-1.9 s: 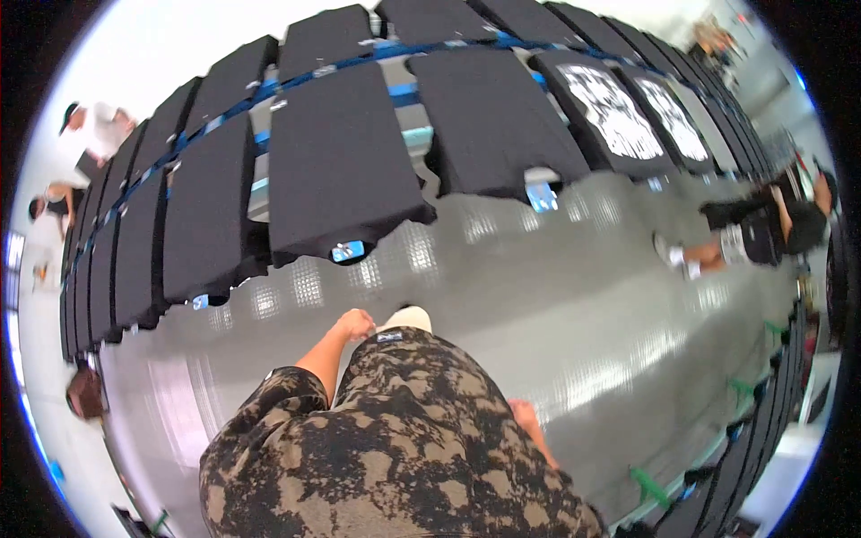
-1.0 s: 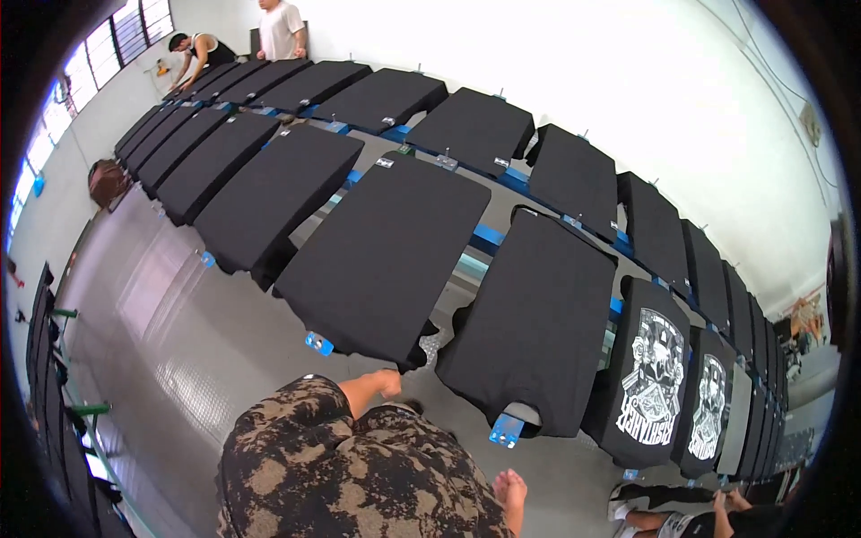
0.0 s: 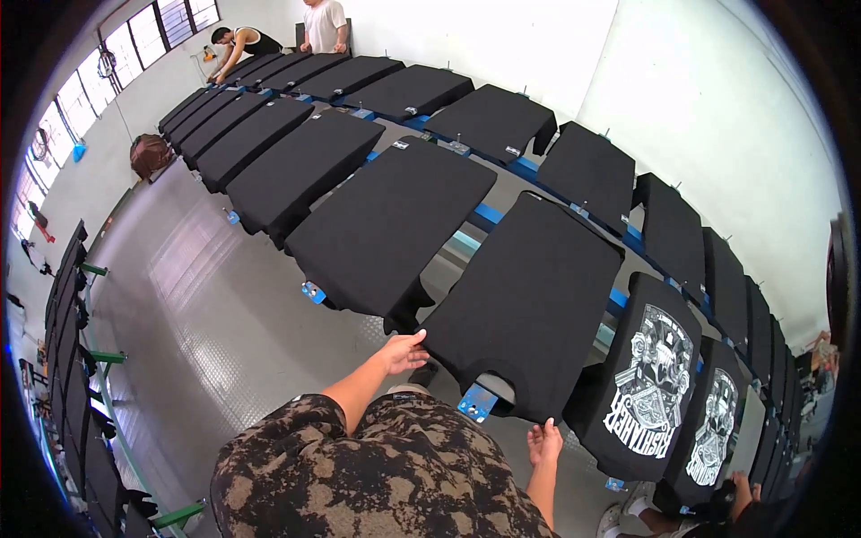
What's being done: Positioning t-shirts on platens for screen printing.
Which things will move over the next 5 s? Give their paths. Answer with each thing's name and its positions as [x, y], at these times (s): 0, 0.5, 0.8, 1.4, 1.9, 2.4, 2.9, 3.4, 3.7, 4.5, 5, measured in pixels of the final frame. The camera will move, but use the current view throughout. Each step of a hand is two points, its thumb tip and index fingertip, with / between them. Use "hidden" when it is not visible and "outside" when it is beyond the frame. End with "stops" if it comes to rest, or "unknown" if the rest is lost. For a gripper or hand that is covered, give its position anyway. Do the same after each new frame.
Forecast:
plain black t-shirt: [527, 304] [530, 304] [529, 304] [527, 303] [528, 301] [527, 312] [522, 322] [519, 322] [514, 326] [526, 325] [524, 326]
left hand: [424, 331]/[427, 341] [428, 336]/[425, 342] [427, 336]/[422, 343] [427, 335]/[421, 342] [420, 329]/[407, 334] [400, 335]/[385, 338] [389, 341]/[374, 345] [393, 347]/[384, 348] [387, 347]/[387, 336] stops
right hand: [552, 417]/[548, 422] [551, 420]/[546, 422] [552, 421]/[547, 423] [552, 417]/[547, 424] [557, 415]/[555, 424] [557, 432]/[554, 439] [550, 445]/[547, 449] [539, 443]/[539, 445] [541, 445]/[555, 442] [537, 442]/[558, 439] [532, 448]/[552, 443]

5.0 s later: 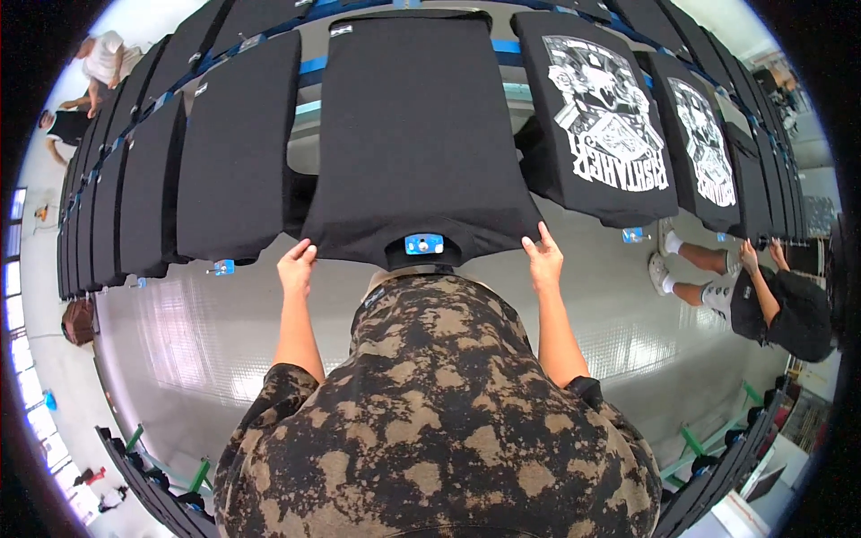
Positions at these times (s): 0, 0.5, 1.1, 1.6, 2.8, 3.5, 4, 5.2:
plain black t-shirt: [416, 129] [414, 112] [414, 109] [413, 112] [417, 114] [405, 105] [412, 96] [416, 99]
left hand: [314, 247]/[309, 240] [351, 180]/[330, 167] [371, 184]/[339, 171] [370, 181]/[337, 169] [347, 86]/[357, 94] [393, 92]/[390, 71] [379, 28]/[370, 32] [405, 204]/[410, 175]
right hand: [523, 240]/[541, 222] [509, 163]/[527, 151] [510, 161]/[525, 159] [507, 159]/[524, 157] [525, 181]/[542, 181] [456, 80]/[469, 61] [465, 23]/[481, 24] [435, 203]/[432, 180]

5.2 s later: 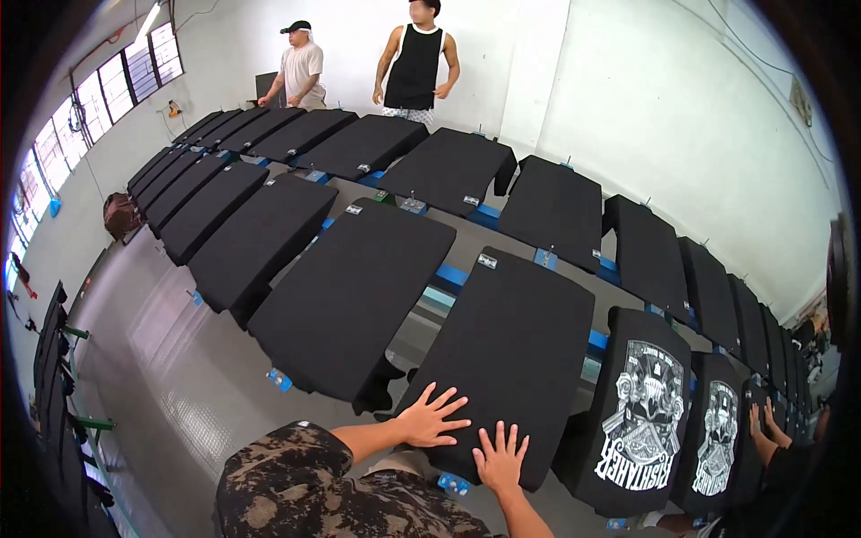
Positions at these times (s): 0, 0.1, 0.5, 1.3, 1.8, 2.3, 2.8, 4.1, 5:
left hand: [454, 441]/[471, 421] [444, 462]/[463, 440] [449, 424]/[453, 398] [448, 417]/[450, 392] stops
right hand: [476, 450]/[484, 431] [469, 465]/[471, 448] [518, 439]/[528, 425] [525, 441]/[542, 426] stops

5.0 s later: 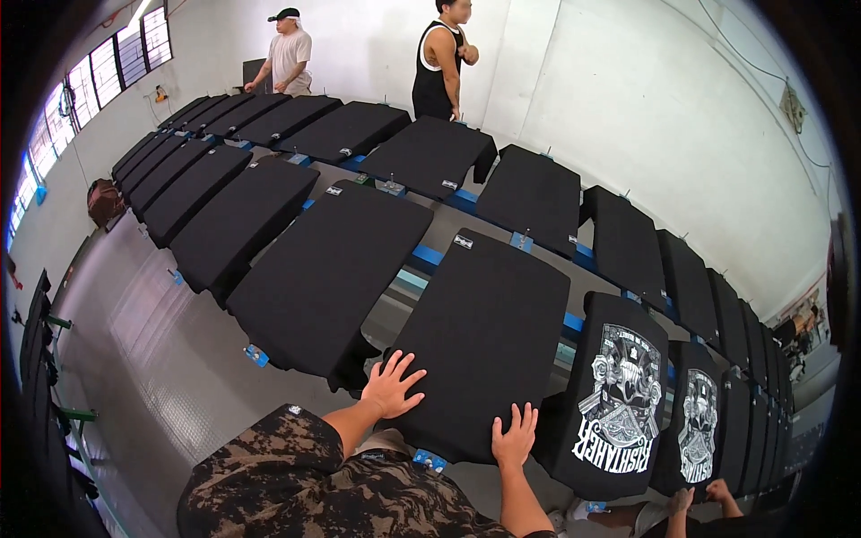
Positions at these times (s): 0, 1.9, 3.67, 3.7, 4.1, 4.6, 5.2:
left hand: [421, 394]/[422, 368] [420, 395]/[421, 369] [401, 364]/[392, 345] [397, 357]/[385, 343] [398, 355]/[391, 354] [387, 361]/[380, 359] [413, 388]/[412, 360]

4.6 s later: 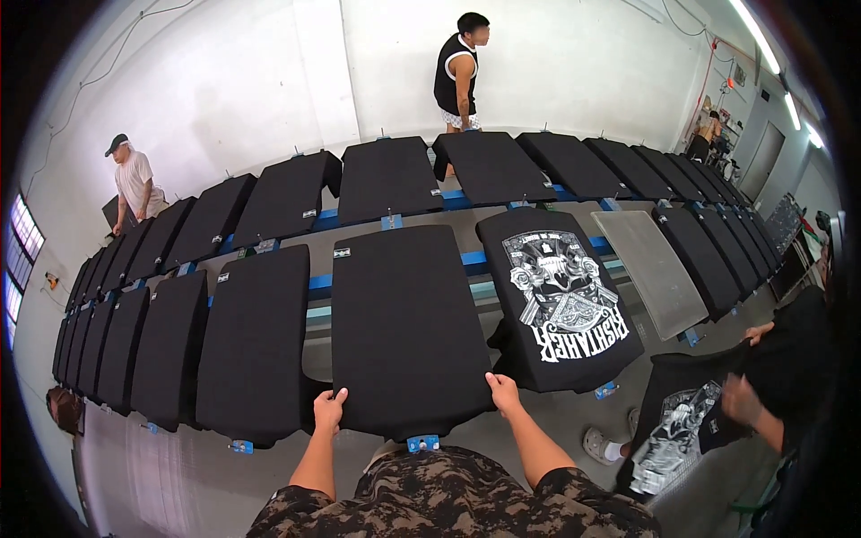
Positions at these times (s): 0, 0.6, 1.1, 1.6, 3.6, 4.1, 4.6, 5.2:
left hand: [343, 388]/[340, 391] [376, 396]/[360, 375] [413, 398]/[406, 374] [393, 271]/[383, 256] [438, 376]/[443, 353] [439, 247]/[434, 234] [479, 332]/[480, 306] [386, 358]/[378, 334]
right hand: [487, 374]/[485, 377] [463, 382]/[470, 362] [424, 412]/[424, 390] [428, 422]/[426, 400] [504, 531]/[505, 534] outside outside [519, 534]/[516, 536]

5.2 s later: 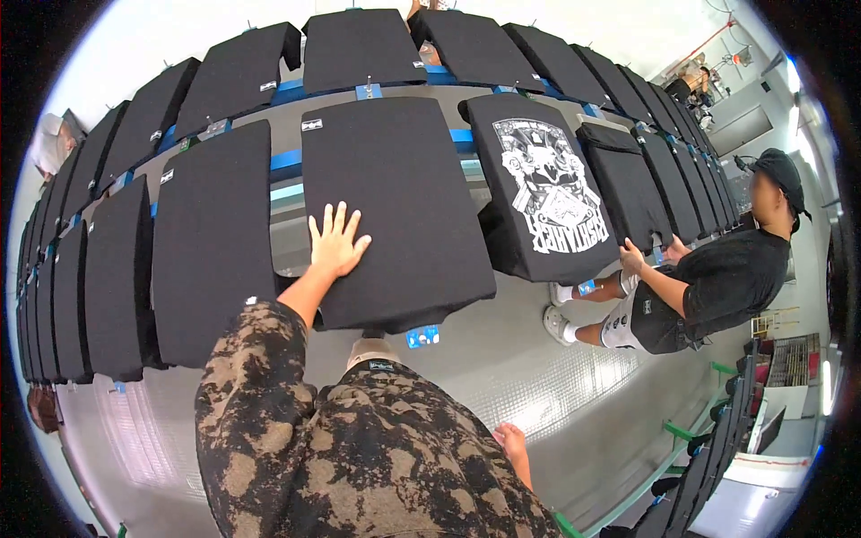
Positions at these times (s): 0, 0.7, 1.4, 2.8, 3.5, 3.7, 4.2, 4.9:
left hand: [370, 238]/[360, 211] [395, 326]/[386, 294] [389, 180]/[374, 159] [369, 430]/[365, 438] [451, 383]/[443, 377] [514, 323]/[505, 311] [508, 250]/[506, 257] [539, 253]/[524, 257]
right hand: [502, 422]/[498, 423] [481, 444]/[476, 443] [513, 409]/[511, 409] [515, 398]/[514, 397] [573, 322]/[574, 317] [603, 266]/[604, 259] [602, 224]/[597, 228] [595, 224]/[596, 235]

